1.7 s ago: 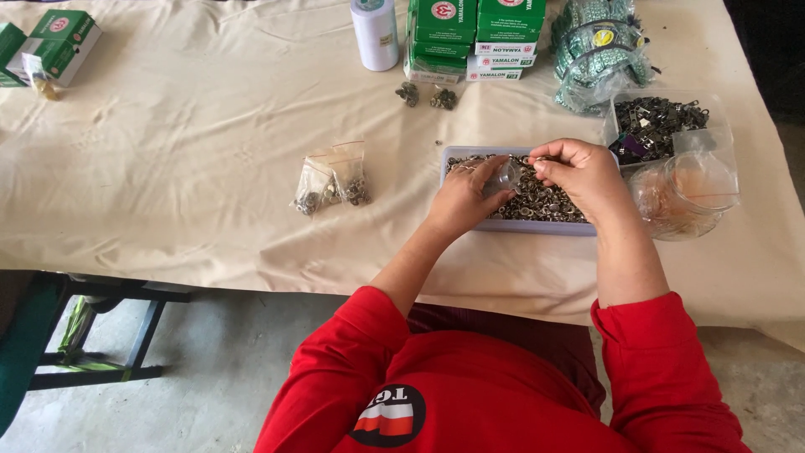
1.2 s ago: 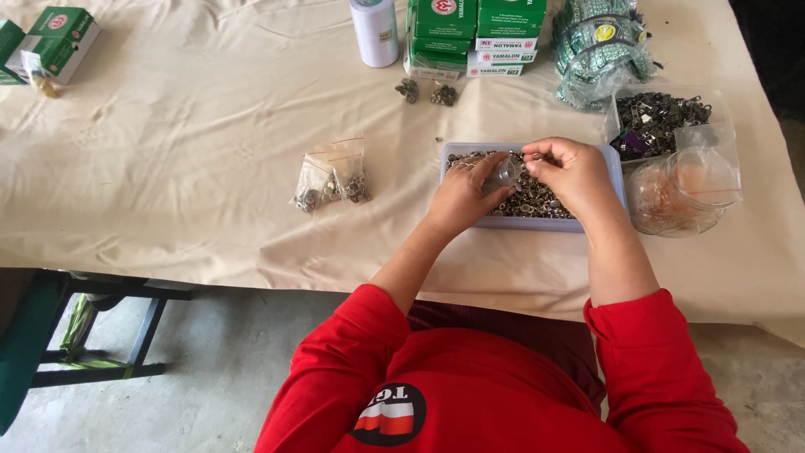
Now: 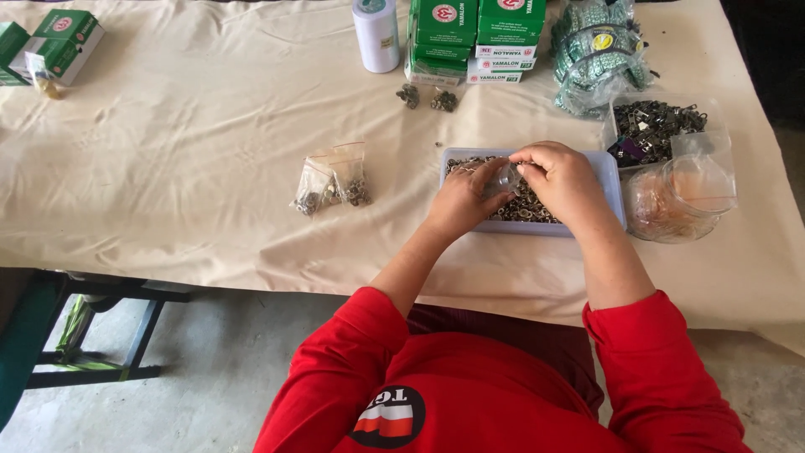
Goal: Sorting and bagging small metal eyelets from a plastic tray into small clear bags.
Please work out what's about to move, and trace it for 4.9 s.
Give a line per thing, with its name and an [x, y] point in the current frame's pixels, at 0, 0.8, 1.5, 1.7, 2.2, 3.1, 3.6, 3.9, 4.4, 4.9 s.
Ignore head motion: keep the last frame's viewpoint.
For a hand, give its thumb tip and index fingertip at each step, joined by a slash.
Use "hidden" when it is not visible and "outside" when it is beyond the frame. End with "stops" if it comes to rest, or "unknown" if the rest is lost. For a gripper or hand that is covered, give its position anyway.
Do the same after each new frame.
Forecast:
small metal eyelet: hidden hidden hidden [549, 172] [522, 163] [522, 162] [512, 168] [514, 170] hidden hidden
right hand: [521, 167]/[516, 159] [539, 197]/[535, 185] [546, 192]/[542, 182] [555, 186]/[549, 175] [530, 172]/[524, 158] [532, 168]/[525, 161] [519, 174]/[513, 162] [516, 174]/[510, 162] [519, 170]/[511, 161] [535, 195]/[531, 190]

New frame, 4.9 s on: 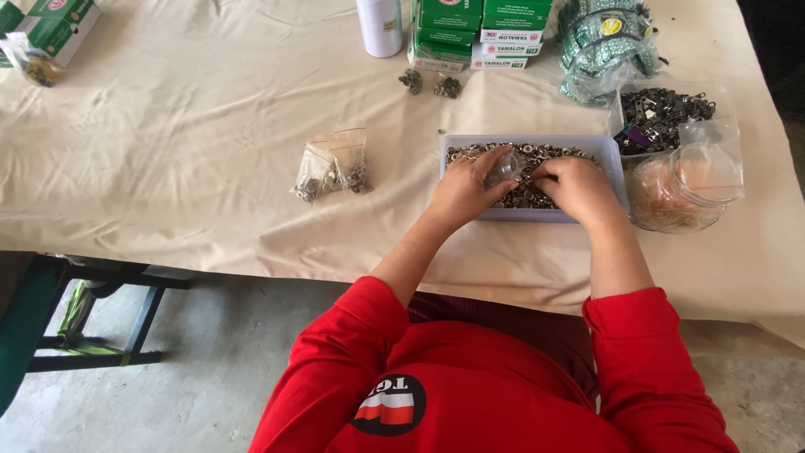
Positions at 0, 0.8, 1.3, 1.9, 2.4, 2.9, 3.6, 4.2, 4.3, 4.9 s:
right hand: [539, 184]/[535, 179] [524, 168]/[517, 160] [524, 160]/[515, 148] [525, 156]/[515, 146] [542, 171]/[533, 161] [544, 176]/[539, 167] [539, 161]/[531, 151] [533, 156]/[524, 142] [525, 162]/[513, 150] [529, 180]/[526, 175]

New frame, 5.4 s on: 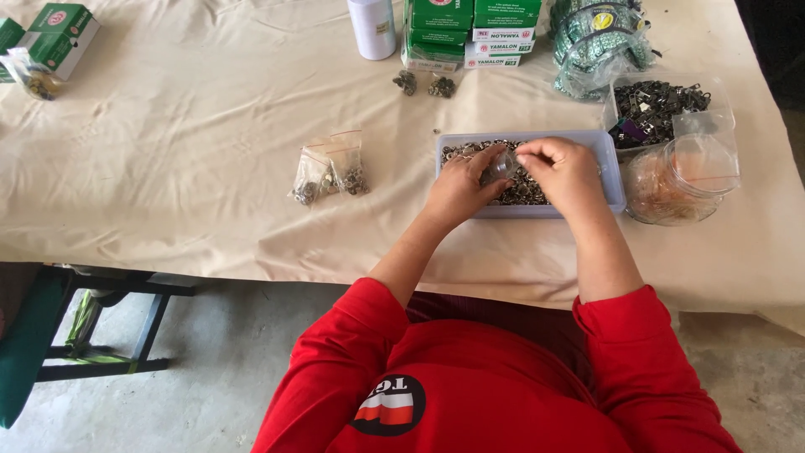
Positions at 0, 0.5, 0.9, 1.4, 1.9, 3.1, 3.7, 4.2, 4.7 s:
small clear zip bag: [499, 167] [500, 166] [499, 166] [500, 166] [498, 167] [503, 172] [473, 219] [320, 171] [323, 170]
small metal eyelet: hidden hidden [544, 155] [528, 153] [518, 151] hidden hidden hidden hidden
left hand: [507, 185]/[504, 146] [508, 184]/[504, 146] [508, 184]/[504, 146] [508, 184]/[504, 146] [508, 185]/[506, 146] [492, 137]/[512, 120] [469, 223]/[476, 213] [317, 183]/[324, 168] [379, 248]/[366, 200]
right hand: [523, 161]/[517, 154] [523, 176]/[522, 168] [535, 166]/[534, 150] [532, 162]/[529, 152] [527, 157]/[516, 144] [519, 153]/[512, 144] [501, 226]/[511, 214] [606, 244]/[608, 226] [593, 275]/[598, 248]

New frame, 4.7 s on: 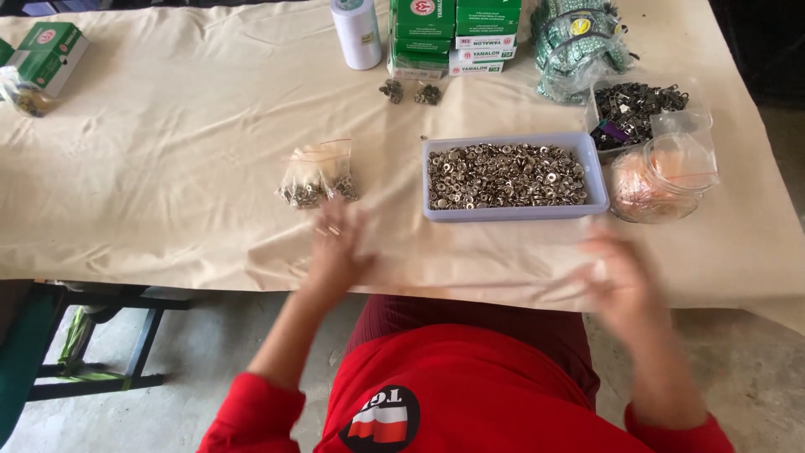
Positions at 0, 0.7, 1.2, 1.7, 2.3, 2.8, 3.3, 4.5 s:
small clear zip bag: [683, 143] [683, 143] [685, 145] [540, 213] [486, 231] [484, 256] [494, 277] [444, 227]
left hand: [370, 254]/[356, 207] [411, 331]/[417, 286] [411, 315]/[418, 288] [458, 243]/[491, 226] [487, 235]/[499, 231] [490, 261]/[499, 245] [494, 278]/[505, 265] [451, 237]/[458, 225]
right hand: [580, 275]/[584, 247] [583, 313]/[570, 292] [694, 135]/[719, 125] [565, 204]/[553, 210] [529, 251]/[517, 239] [497, 263]/[493, 254] [497, 294]/[488, 286] [561, 223]/[564, 191]

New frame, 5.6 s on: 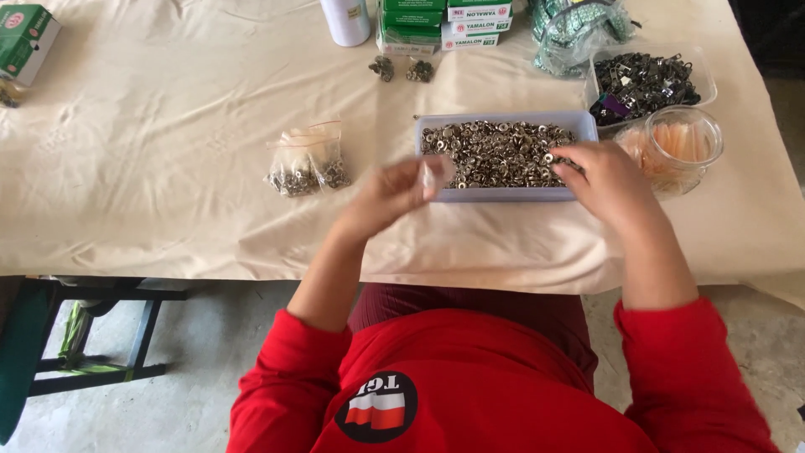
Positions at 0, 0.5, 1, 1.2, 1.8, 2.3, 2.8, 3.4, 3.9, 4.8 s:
small clear zip bag: [435, 175] [475, 139] stops
small metal eyelet: hidden hidden [523, 134] [517, 124] [498, 131] [494, 134] [497, 136] [490, 136] hidden hidden
left hand: [442, 194]/[445, 161] [490, 157]/[476, 117] [490, 164]/[481, 126] stops
right hand: [560, 169]/[552, 155] [523, 175]/[521, 169] [527, 142]/[523, 133] [522, 131]/[519, 122] [500, 140]/[499, 131] [503, 142]/[499, 132] [504, 144]/[501, 132] [500, 145]/[495, 131] [496, 138]/[491, 129] [504, 174]/[501, 157]

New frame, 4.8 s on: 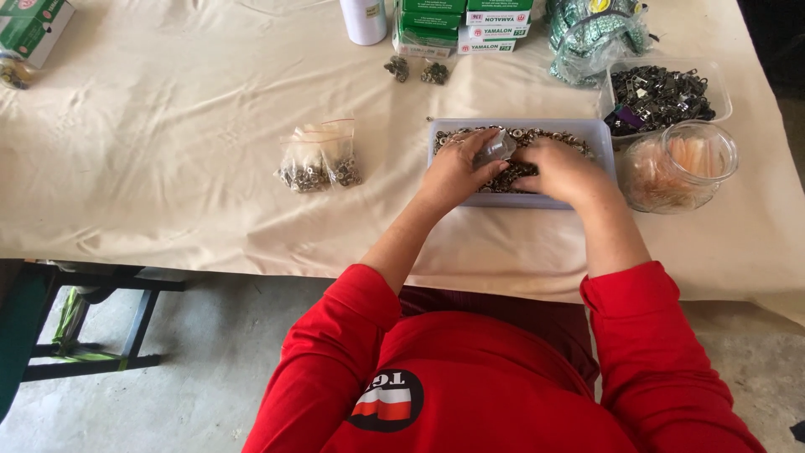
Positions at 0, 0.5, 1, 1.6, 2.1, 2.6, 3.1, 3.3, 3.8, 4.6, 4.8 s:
small metal eyelet: hidden hidden hidden hidden hidden hidden [532, 142] [530, 131] [516, 132] [508, 140] hidden
right hand: [520, 178]/[518, 160] [525, 159]/[524, 154] [518, 142]/[514, 131] [514, 141]/[504, 132] [519, 133]/[507, 129] [531, 164]/[526, 152] [534, 151]/[533, 143] [533, 142]/[530, 131] [527, 136]/[518, 127] [518, 144]/[508, 132] [526, 130]/[516, 124]

